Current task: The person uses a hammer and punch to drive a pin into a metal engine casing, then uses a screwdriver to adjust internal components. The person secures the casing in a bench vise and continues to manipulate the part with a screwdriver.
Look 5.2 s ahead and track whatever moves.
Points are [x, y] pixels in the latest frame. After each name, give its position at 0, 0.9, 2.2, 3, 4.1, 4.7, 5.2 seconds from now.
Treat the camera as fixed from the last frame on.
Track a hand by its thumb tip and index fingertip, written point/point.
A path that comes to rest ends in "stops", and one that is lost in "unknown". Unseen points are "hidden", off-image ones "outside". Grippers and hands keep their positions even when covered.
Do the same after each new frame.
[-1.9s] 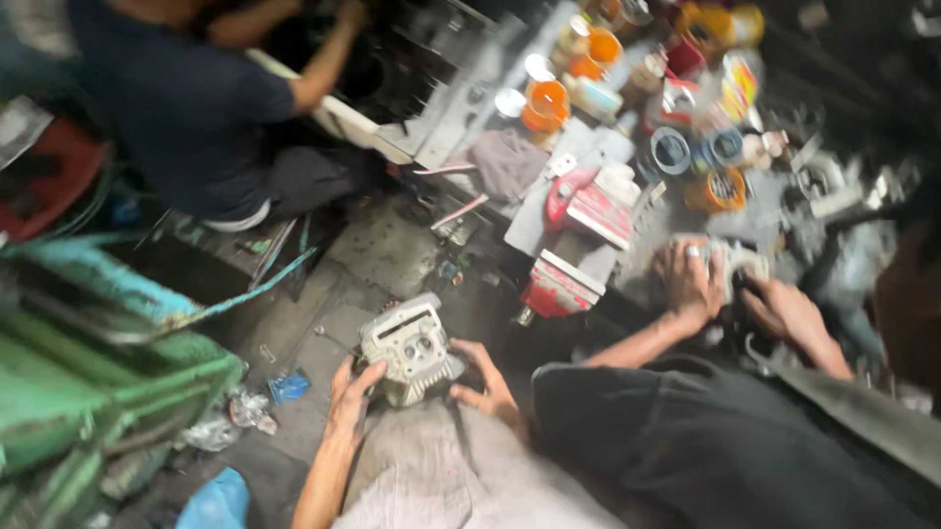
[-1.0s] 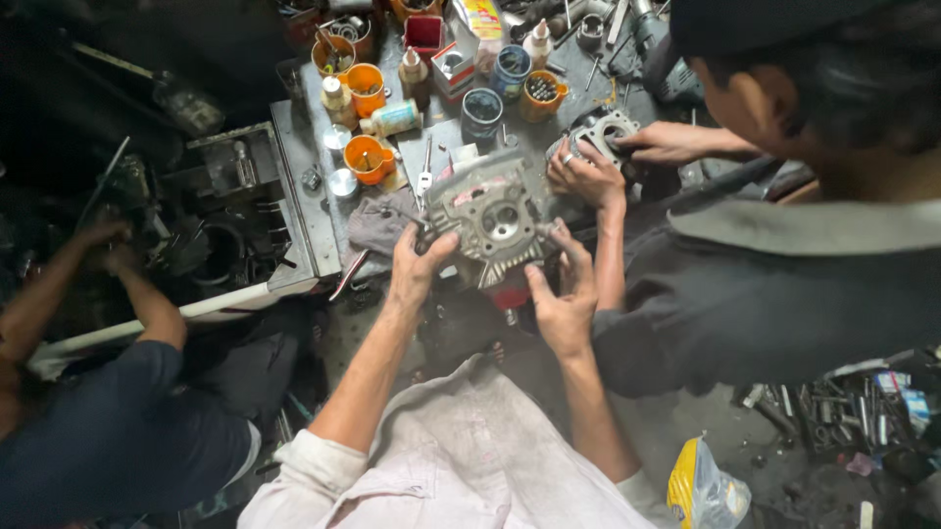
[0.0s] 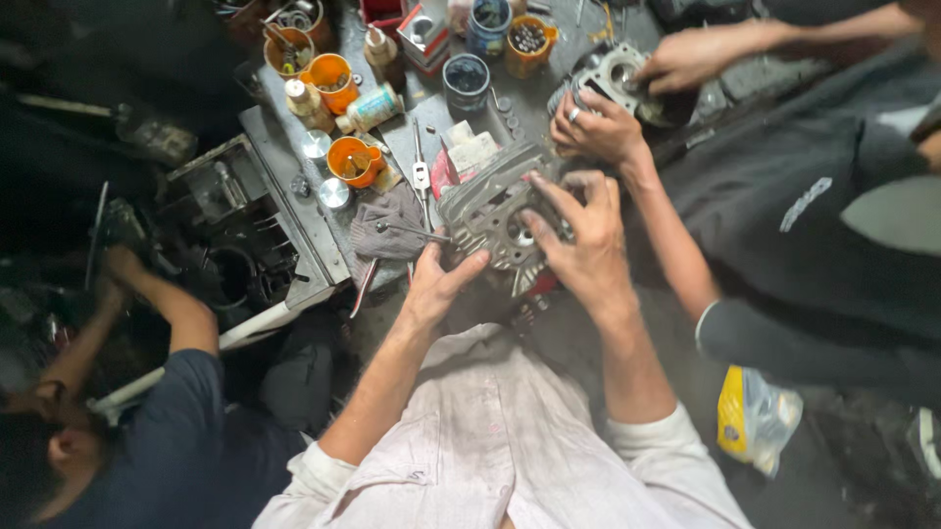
grey finned metal engine casing: [503, 217] [522, 211] [512, 216] [562, 186] [556, 244] [544, 247] [536, 258]
left hand: [485, 256]/[470, 230] [496, 257]/[486, 215] [434, 253]/[436, 214] [501, 179]/[516, 127] [541, 293]/[587, 190] [506, 294]/[553, 199] [489, 293]/[540, 210]
right hand: [535, 214]/[543, 179] [579, 221]/[596, 235] [496, 307]/[599, 230] [610, 199]/[655, 138] [604, 238]/[612, 225] [574, 249]/[581, 203] [564, 253]/[562, 195]

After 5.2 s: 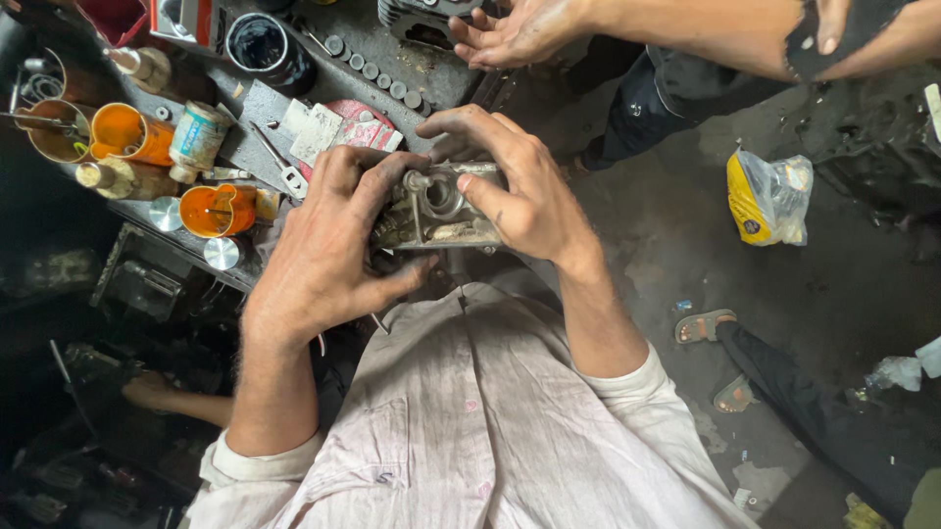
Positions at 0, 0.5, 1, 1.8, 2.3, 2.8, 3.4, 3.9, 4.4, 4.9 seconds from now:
grey finned metal engine casing: [438, 206] [427, 187] [429, 185] [430, 182] [430, 183] [420, 194] [429, 219] [440, 217] [452, 258] [451, 261]
left hand: [417, 266]/[410, 153] [414, 243]/[401, 130] [429, 255]/[402, 133] [427, 236]/[406, 123] [443, 258]/[404, 131] [423, 254]/[391, 143] [422, 283]/[403, 188] [423, 271]/[414, 155] [440, 331]/[453, 231] [450, 340]/[440, 255]
right hand: [463, 185]/[424, 123] [456, 164]/[429, 105] [460, 167]/[432, 111] [460, 162]/[432, 88] [460, 171]/[427, 75] [450, 180]/[423, 83] [461, 215]/[463, 144] [494, 204]/[526, 166] [505, 284]/[551, 281] [507, 293]/[557, 290]

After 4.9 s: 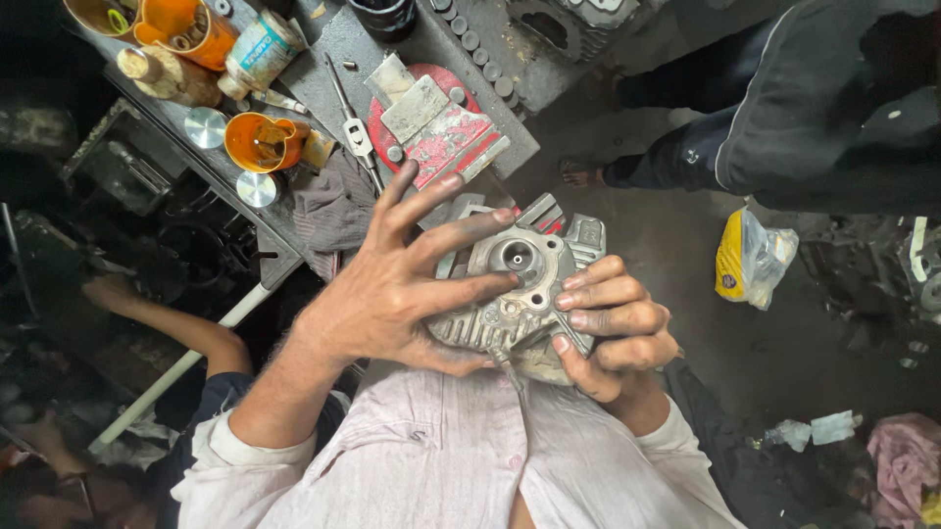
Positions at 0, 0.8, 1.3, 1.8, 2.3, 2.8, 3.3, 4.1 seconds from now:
grey finned metal engine casing: [512, 291] [510, 287] [491, 275] [477, 247] [484, 162] [467, 149] [470, 157] [476, 150]
steel vise handle: [537, 266] [537, 266] [537, 266] [537, 266] [537, 266] [537, 266] [528, 226] [484, 280]
left hand: [492, 368]/[509, 288] [485, 362]/[455, 281] [440, 315]/[411, 209] [404, 288]/[388, 197] [426, 212]/[402, 121] [418, 188]/[390, 120] [454, 251]/[368, 124] [483, 238]/[408, 122]
right hand: [556, 337]/[606, 352] [554, 339]/[594, 354] [580, 326]/[608, 242] [586, 271]/[566, 216] [595, 187]/[565, 125] [578, 181]/[567, 122] [537, 211]/[522, 213] [497, 308]/[480, 281]

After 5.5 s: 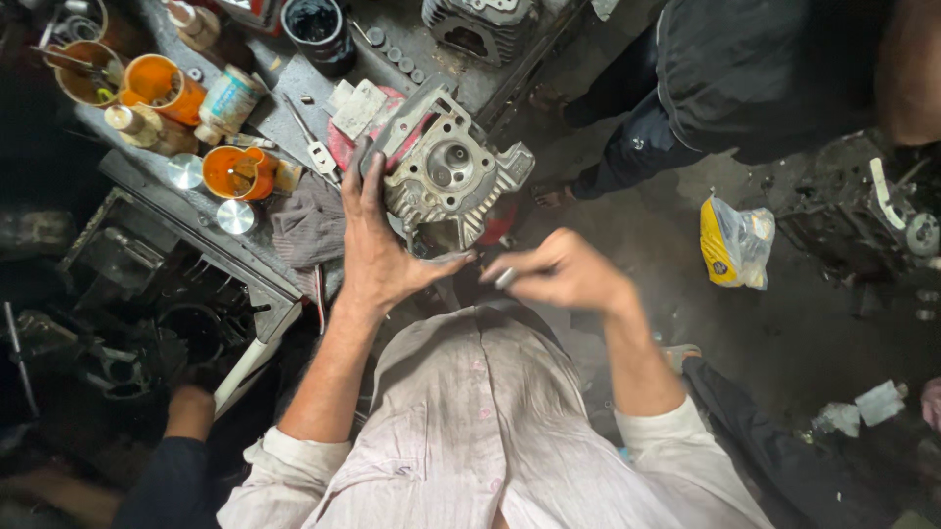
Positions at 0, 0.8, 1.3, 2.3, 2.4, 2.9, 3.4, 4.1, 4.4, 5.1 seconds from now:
steel vise handle: [506, 272] [503, 291] [613, 214] [540, 270] [539, 270] [506, 275] [522, 248] [536, 233] [542, 223] [547, 222]
left hand: [471, 259]/[378, 157] [483, 266]/[395, 158] [496, 276]/[409, 167] [496, 279]/[408, 169] [497, 278]/[403, 167] [492, 262]/[398, 155] [490, 255]/[372, 157] [473, 254]/[370, 157] [473, 260]/[372, 162] [469, 278]/[372, 177]
right hand: [517, 290]/[495, 272] [516, 321]/[493, 307] [601, 231]/[585, 209] [499, 268]/[498, 245] [501, 282]/[493, 266] [478, 307]/[467, 303] [518, 246]/[531, 235] [553, 222]/[556, 209] [560, 185]/[578, 184] [571, 163]/[591, 129]

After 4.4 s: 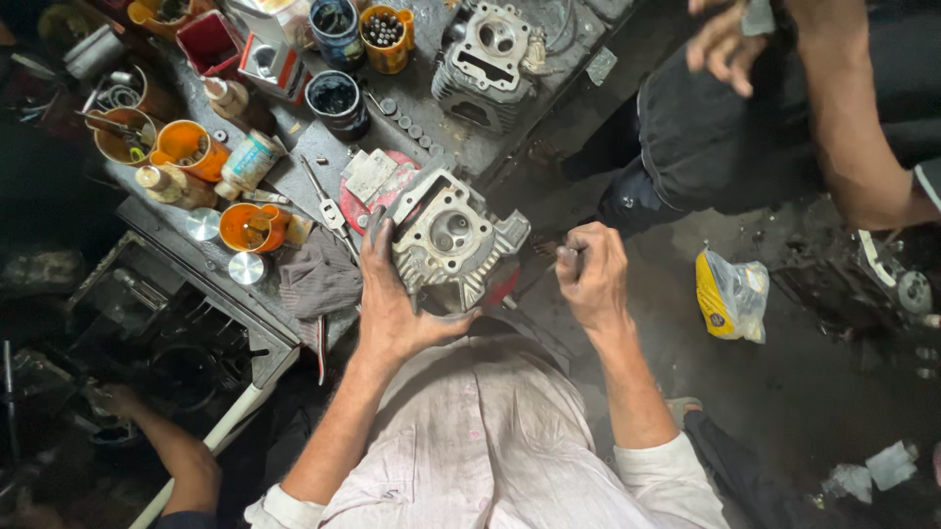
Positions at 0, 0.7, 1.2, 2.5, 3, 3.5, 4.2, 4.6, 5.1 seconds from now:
steel vise handle: [541, 279] [545, 278] [543, 268] [554, 260] stops
small dark metal tool bit: hidden hidden hidden hidden hidden hidden hidden [305, 126] [287, 163]
left hand: [473, 313]/[381, 221] [469, 331]/[380, 234] [473, 330]/[386, 230] [435, 271]/[414, 241] [436, 286]/[421, 270] [458, 300]/[451, 293] [312, 152]/[294, 135] [327, 129]/[304, 132] [312, 151]/[286, 147]
right hand: [558, 243]/[575, 243] [568, 222]/[587, 192] [568, 205]/[569, 194] [441, 236]/[424, 200] unknown

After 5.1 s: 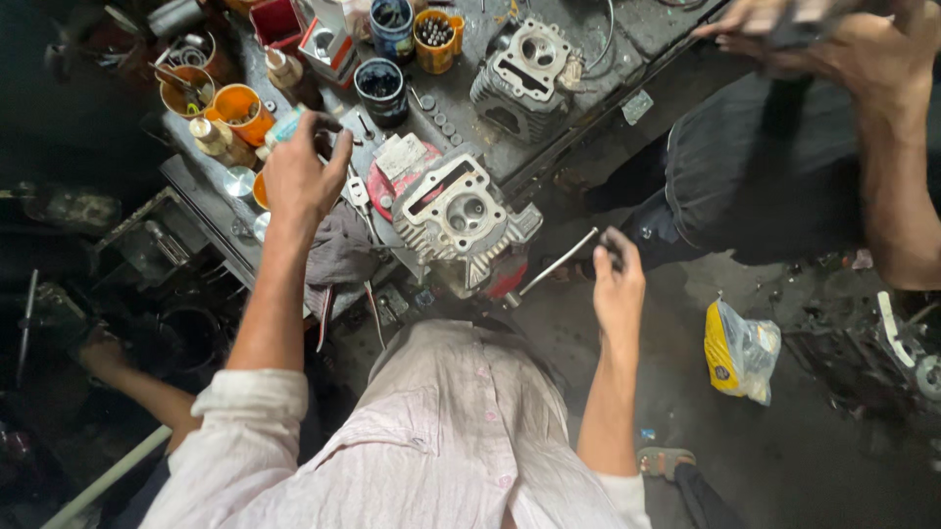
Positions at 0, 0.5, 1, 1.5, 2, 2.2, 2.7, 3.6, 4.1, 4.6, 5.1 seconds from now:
steel vise handle: [556, 264] [527, 284] [475, 323] [470, 327] [470, 327] [470, 327] [470, 327] hidden hidden hidden hidden
small dark metal tool bit: [325, 141] [321, 270] [363, 306] [365, 302] [495, 318] [427, 328] [361, 283] hidden hidden [439, 203] [495, 75]
left hand: [350, 133]/[327, 126] [344, 264]/[336, 247] [379, 308]/[378, 285] [362, 278]/[363, 270] [516, 300]/[493, 291] [444, 299]/[419, 299] [375, 274]/[350, 262] unknown
right hand: [599, 249]/[608, 230] [588, 217]/[572, 215] [562, 280]/[548, 295] [478, 397]/[475, 376] [629, 300]/[613, 295] [614, 270]/[598, 267] [542, 139]/[529, 134] outside outside outside outside

